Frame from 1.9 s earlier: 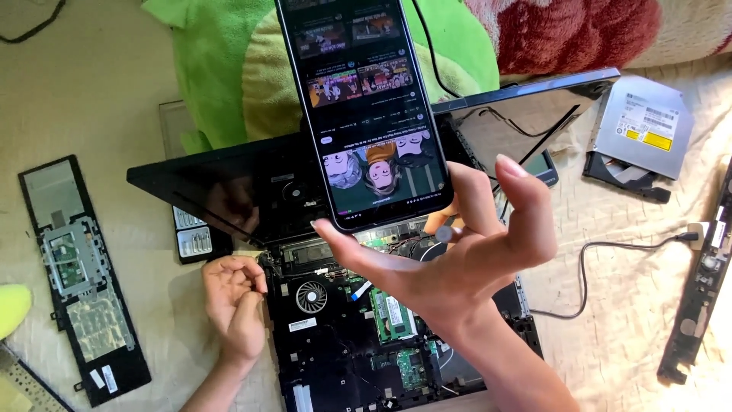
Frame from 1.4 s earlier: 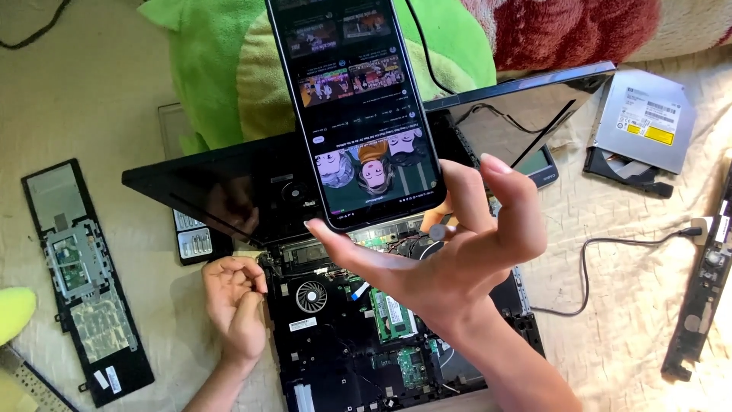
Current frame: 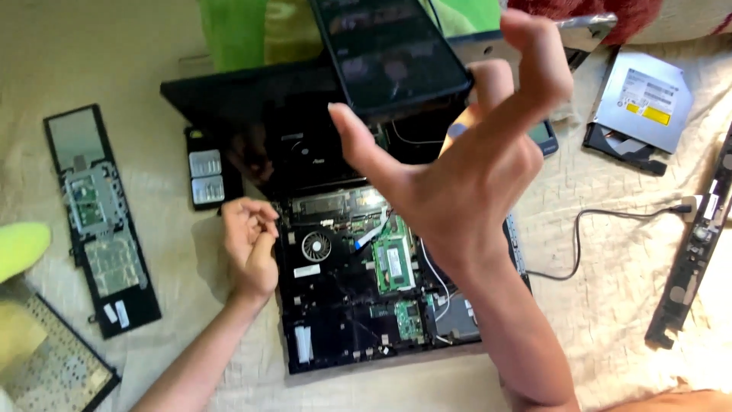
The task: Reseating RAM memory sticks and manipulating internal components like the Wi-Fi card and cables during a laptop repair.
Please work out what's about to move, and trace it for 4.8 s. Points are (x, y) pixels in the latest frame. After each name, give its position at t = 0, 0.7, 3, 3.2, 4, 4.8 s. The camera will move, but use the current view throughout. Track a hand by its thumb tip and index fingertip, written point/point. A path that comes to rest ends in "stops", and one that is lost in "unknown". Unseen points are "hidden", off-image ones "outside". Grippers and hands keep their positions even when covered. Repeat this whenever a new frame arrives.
white precision screwdriver: hidden hidden hidden (644, 202) hidden (437, 212)
left hand: (269, 234)/(262, 207) (205, 274)/(174, 262) outside/(273, 402) outside/(330, 372) (357, 253)/(355, 237) (344, 244)/(341, 247)

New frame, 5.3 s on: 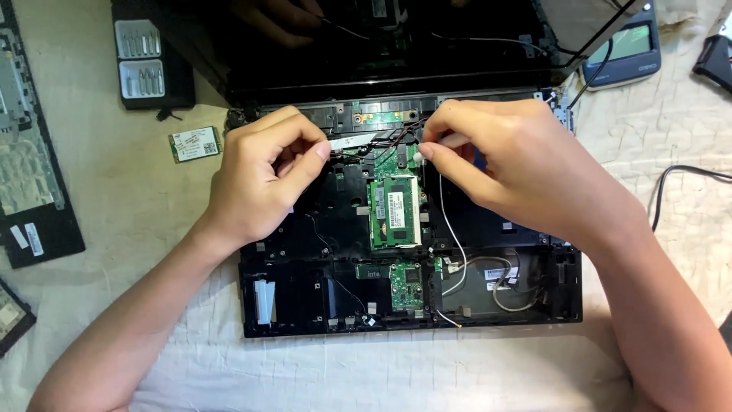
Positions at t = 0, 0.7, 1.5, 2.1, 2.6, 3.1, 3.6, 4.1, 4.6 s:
white precision screwdriver: (453, 141) (426, 156) (424, 144) (402, 140) (396, 141) (404, 140) (410, 146) (393, 147) hidden
right hand: (433, 155)/(435, 144) (403, 155)/(393, 113) (405, 153)/(395, 126) (402, 145)/(393, 127) (390, 155)/(393, 132) (391, 150)/(389, 127) (398, 152)/(390, 133) (397, 147)/(385, 129) (394, 143)/(386, 111)

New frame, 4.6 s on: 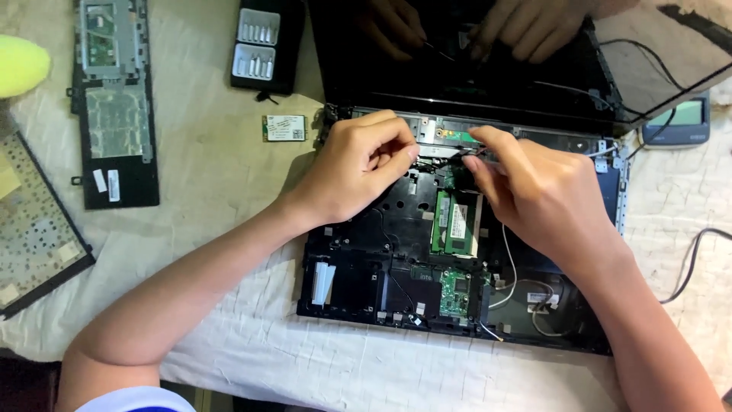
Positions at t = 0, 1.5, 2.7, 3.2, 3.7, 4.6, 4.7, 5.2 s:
black palm rest panel with touchpad: (114, 82) hidden hidden hidden (276, 232) (526, 206) (520, 193) (493, 186)
white precision screwdriver: hidden hidden hidden hidden (583, 144) (707, 162) (702, 166) (677, 187)
white ribbon cable with blue tip: (436, 151) (499, 197) (499, 197) (499, 197) hidden hidden hidden hidden
right hand: (477, 159)/(480, 130) (504, 193)/(517, 170) (504, 168)/(522, 140) (510, 162)/(535, 127) (558, 150)/(576, 128) (683, 182)/(690, 144) (597, 164)/(647, 134) (663, 178)/(702, 147)

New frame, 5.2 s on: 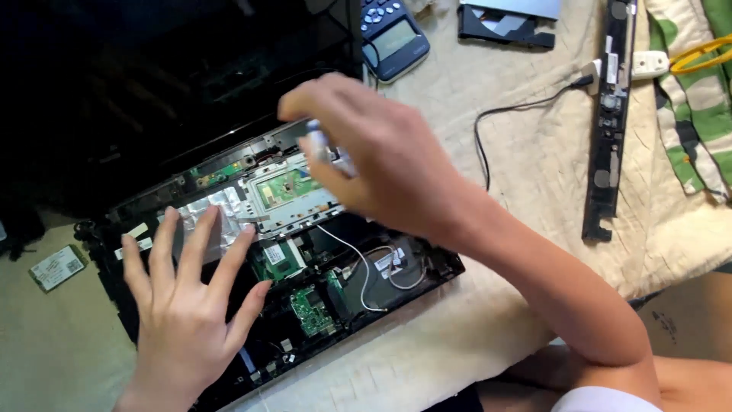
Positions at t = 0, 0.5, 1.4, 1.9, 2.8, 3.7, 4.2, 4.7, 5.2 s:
black palm rest panel with touchpad: (272, 201) (277, 216) (282, 226) (278, 230) (276, 231) (272, 236) stops
white precision screwdriver: (318, 143) (382, 141) (365, 151) (367, 161) (343, 164) (322, 174) (326, 179) stops
left hand: (268, 285)/(248, 225) (251, 288)/(229, 234) (261, 297)/(264, 258) (256, 303)/(261, 262) (256, 304)/(259, 263) (254, 308)/(257, 267) (247, 311)/(251, 273) stops
right hand: (314, 139)/(291, 111) (349, 151)/(363, 141) (338, 155)/(353, 156) (338, 166)/(351, 165) (323, 157)/(309, 145) (329, 183)/(316, 174) (312, 189)/(325, 166) (318, 187)/(328, 181) (335, 185)/(300, 167)

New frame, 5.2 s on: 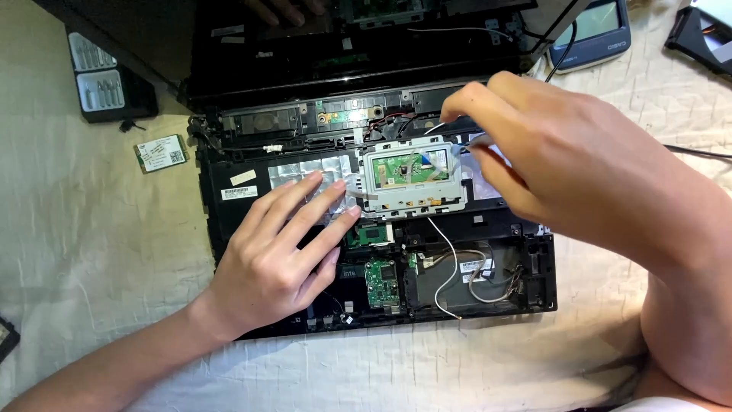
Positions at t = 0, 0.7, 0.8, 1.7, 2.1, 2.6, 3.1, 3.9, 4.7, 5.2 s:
white precision screwdriver: (483, 141) (482, 140) (484, 139) (497, 130) (488, 138) (476, 138) (470, 141) (492, 116) (534, 66) (544, 56)
right hand: (488, 150)/(457, 115) (481, 150)/(471, 125) (473, 135)/(493, 134) (507, 146)/(501, 136) (478, 150)/(486, 125) (484, 153)/(511, 148) (489, 145)/(520, 154) (487, 130)/(490, 124) (521, 65)/(524, 65) (517, 49)/(553, 68)

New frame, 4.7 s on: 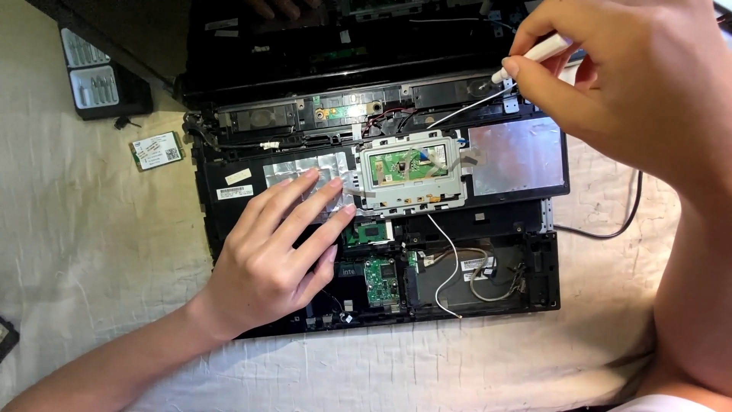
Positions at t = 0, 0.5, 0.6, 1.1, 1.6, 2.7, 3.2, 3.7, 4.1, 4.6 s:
white precision screwdriver: (535, 56) (546, 45) (544, 39) (507, 75) (500, 74) (365, 243) (372, 237) (361, 255) (366, 229) (318, 228)
left hand: (331, 241)/(349, 207) (333, 241)/(350, 207) (333, 241)/(350, 207) (334, 239)/(350, 207) (334, 239)/(351, 205) (329, 260)/(315, 257) (313, 264)/(315, 259) (297, 238)/(290, 235) (267, 209)/(272, 207) (274, 213)/(279, 210)
right hand: (522, 55)/(525, 55) (518, 38)/(555, 57) (516, 38)/(555, 68) (507, 86)/(510, 85) (511, 78)/(509, 77) (339, 266)/(337, 269) (343, 258)/(335, 262) (350, 209)/(318, 240) (343, 263)/(352, 217) (332, 234)/(321, 227)

